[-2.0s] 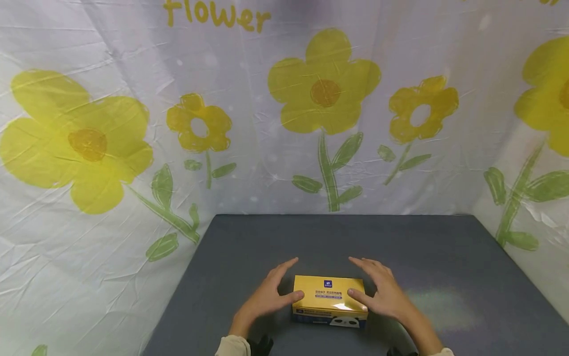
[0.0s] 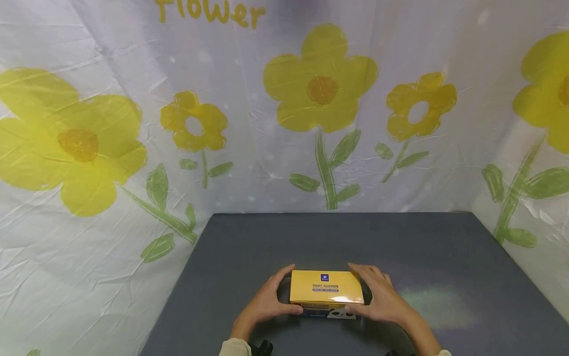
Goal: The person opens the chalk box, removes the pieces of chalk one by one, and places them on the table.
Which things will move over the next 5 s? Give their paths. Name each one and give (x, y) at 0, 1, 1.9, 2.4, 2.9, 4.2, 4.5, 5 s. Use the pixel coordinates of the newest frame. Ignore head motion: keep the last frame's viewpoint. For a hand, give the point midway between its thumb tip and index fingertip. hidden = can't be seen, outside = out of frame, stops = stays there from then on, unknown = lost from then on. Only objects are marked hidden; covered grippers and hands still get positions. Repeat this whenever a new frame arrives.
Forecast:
right hand: (339, 283) (322, 291) (320, 291) (320, 287) (318, 281) (354, 293) (351, 279) (343, 259)

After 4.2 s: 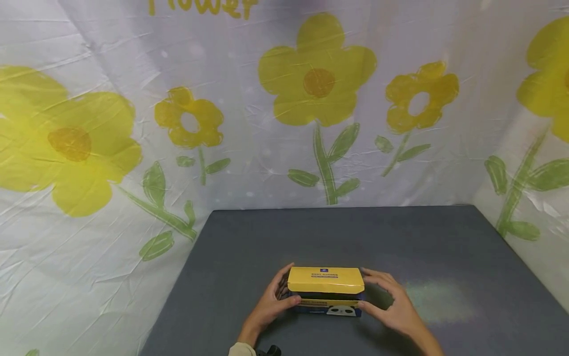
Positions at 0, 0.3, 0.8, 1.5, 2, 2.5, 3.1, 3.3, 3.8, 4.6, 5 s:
left hand: (292, 276) (292, 278) (292, 278) (291, 279) (292, 279) (291, 277) (290, 275) (291, 275) (301, 276) (287, 263) (274, 267)
right hand: (353, 289) (351, 276) (342, 255) (340, 252) (341, 254) (346, 251) (346, 265) (344, 271) (338, 278) (343, 264) (362, 269)

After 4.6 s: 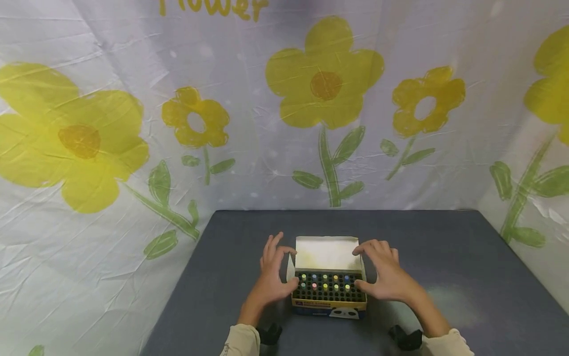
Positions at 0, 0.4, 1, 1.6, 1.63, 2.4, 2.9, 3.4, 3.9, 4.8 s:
left hand: (291, 265) (277, 268) (283, 285) (285, 286) (285, 286) (281, 279) (297, 277) stops
right hand: (347, 267) (366, 272) (365, 289) (357, 288) (357, 288) (365, 284) (368, 279) (355, 276) (342, 283) (337, 285)

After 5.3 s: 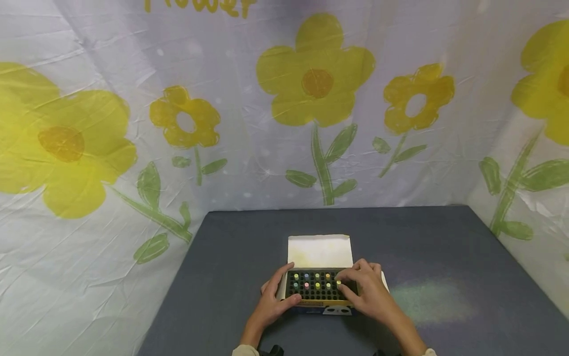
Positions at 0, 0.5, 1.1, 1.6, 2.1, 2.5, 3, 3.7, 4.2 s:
pale yellow-green chalk stick: (339, 284) (340, 277) (344, 278) (362, 276) (385, 281) (400, 291) (400, 302) (395, 305) (396, 306)
right hand: (331, 283) (333, 273) (342, 265) (358, 262) (380, 265) (393, 274) (387, 285) (383, 288) (382, 289)

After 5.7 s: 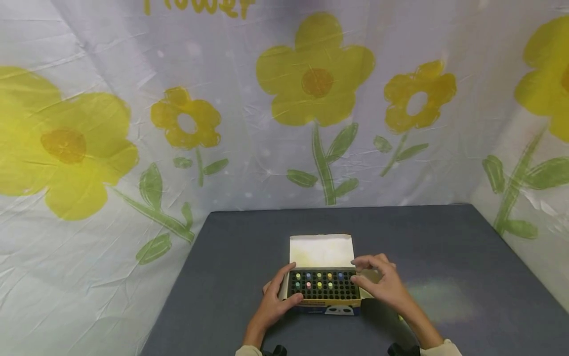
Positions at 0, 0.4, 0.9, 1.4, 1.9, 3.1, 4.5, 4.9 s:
blue chalk stick: (340, 276) (340, 276) (341, 275) (340, 275) (340, 275) (348, 271) (399, 288) (408, 299)
right hand: (346, 270) (339, 272) (334, 276) (334, 277) (332, 276) (343, 258) (389, 271) (396, 281)

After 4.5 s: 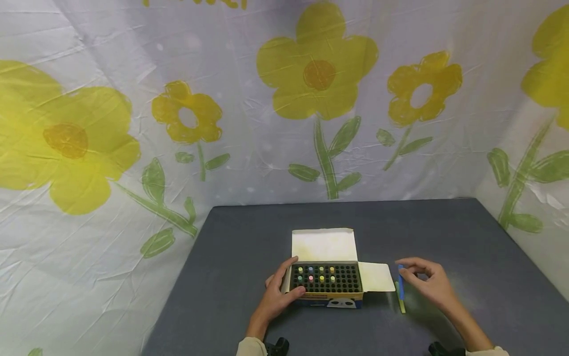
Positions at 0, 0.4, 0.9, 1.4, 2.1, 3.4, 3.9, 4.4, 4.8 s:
blue chalk stick: (401, 283) (410, 294) (409, 297) (409, 298) (409, 300) hidden (408, 296) stops
right hand: (391, 266) (398, 276) (396, 281) (394, 283) (393, 283) (365, 265) (341, 271) (328, 276) (326, 278)

